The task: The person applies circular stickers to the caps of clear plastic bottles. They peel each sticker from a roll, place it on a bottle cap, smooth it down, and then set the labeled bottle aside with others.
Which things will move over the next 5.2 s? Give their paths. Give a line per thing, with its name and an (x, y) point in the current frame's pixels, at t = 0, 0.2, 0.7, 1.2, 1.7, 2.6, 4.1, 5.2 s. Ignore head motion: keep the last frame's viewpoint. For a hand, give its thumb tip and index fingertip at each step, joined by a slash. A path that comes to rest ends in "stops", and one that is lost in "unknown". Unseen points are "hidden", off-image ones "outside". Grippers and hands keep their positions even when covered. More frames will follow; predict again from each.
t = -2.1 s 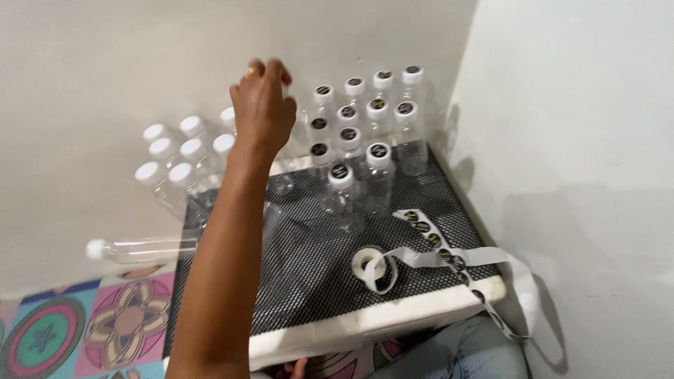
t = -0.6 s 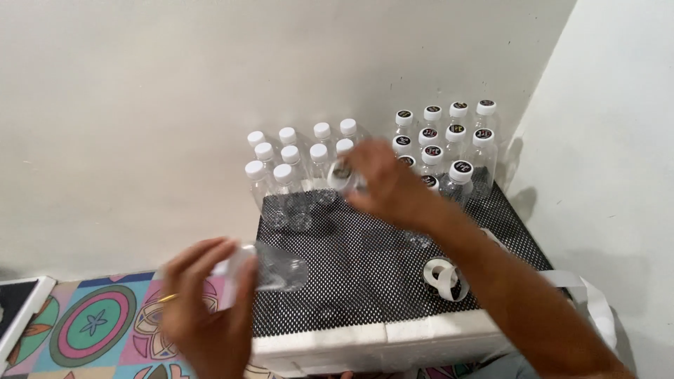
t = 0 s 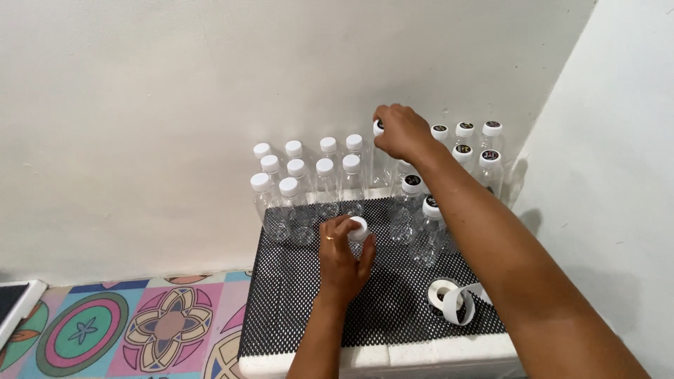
clear plastic bottle with stickered cap: (380, 156) (382, 169) (377, 174) stops
sticker roll with trailing white strip: (447, 297) (447, 297) (447, 297) (447, 297) (460, 304) (487, 311) (475, 314) (485, 317)
round black sticker: (473, 240) (473, 240) (473, 240) (473, 240) (510, 274) (600, 356) outside outside
left hand: (371, 235)/(357, 228) (370, 236)/(356, 228) (364, 237)/(350, 222) (362, 246)/(338, 214) (446, 292)/(449, 287) (504, 327)/(494, 324) (491, 361)/(480, 366) outside
right hand: (381, 138)/(380, 123) (381, 153)/(376, 141) (391, 162)/(388, 150) (513, 248)/(505, 237) (497, 270)/(488, 247) (510, 315)/(495, 283) (506, 369)/(517, 362) (522, 378)/outside

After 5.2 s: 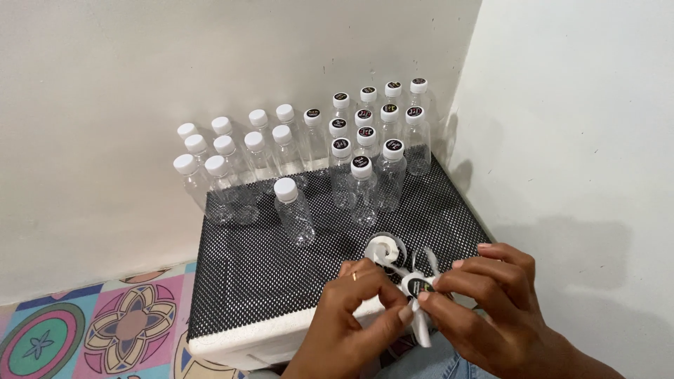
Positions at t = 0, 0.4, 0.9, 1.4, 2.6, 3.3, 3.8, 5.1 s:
sticker roll with trailing white strip: (384, 251) (384, 250) (382, 250) (388, 252) (399, 248) (399, 246) (399, 244) (392, 245)
round black sticker: (418, 287) (421, 306) (415, 304) (414, 301) (285, 173) hidden hidden (299, 175)
left hand: (412, 311)/(397, 320) (396, 311)/(395, 319) (383, 297)/(382, 308) (375, 288)/(369, 300) (278, 175)/(280, 159) (302, 179)/(312, 170) (299, 183)/(314, 166) (303, 192)/(297, 167)
right hand: (429, 301)/(427, 301) (441, 310)/(427, 308) (428, 305)/(419, 307) (433, 307)/(418, 303) (465, 218)/(449, 213) (460, 219)/(449, 214) (462, 218)/(452, 212) (444, 196)/(446, 189)

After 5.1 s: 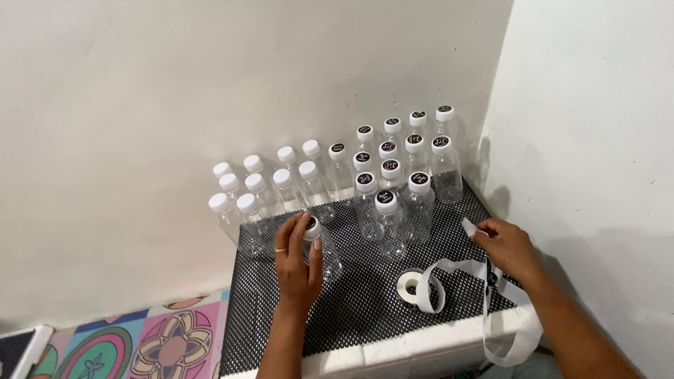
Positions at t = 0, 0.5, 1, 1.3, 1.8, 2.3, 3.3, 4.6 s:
clear plastic bottle with white cap: (321, 251) (325, 250) (320, 237) (316, 233) (321, 237) (312, 238) (311, 243) (303, 253)
sticker roll with trailing white strip: (416, 287) (401, 292) stops
round black sticker: (311, 223) (312, 224) (310, 220) (308, 222) (305, 224) (294, 224) (293, 228) (282, 239)
left hand: (315, 241)/(308, 216) (319, 238)/(302, 216) (308, 231)/(305, 213) (297, 219)/(299, 219) (286, 224)/(299, 212) (273, 230)/(300, 211) (271, 231)/(303, 218) (261, 242)/(291, 223)
right hand: (469, 236)/(472, 228) (443, 213)/(446, 198) (313, 219)/(303, 216) (313, 210)/(305, 230) (305, 216)/(302, 231) (288, 220)/(287, 229) (300, 225)/(289, 226) (270, 246)/(268, 243)

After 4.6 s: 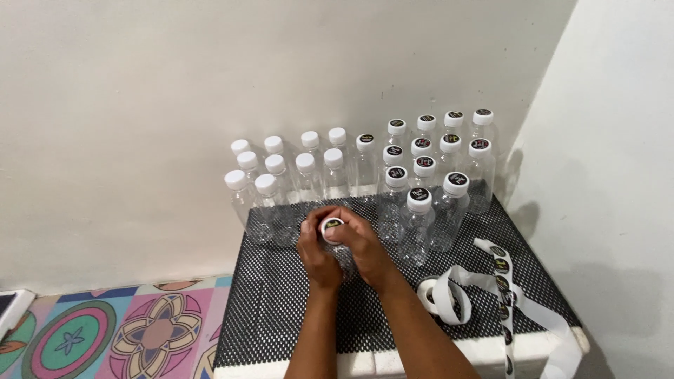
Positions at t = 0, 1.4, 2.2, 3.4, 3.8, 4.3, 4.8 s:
round black sticker: (332, 225) (346, 231) hidden hidden hidden hidden (338, 230)
left hand: (311, 225)/(339, 211) (350, 227)/(350, 209) (320, 228)/(338, 216) (331, 228)/(342, 216) (332, 225)/(346, 211) (305, 225)/(336, 213) (339, 229)/(347, 213)

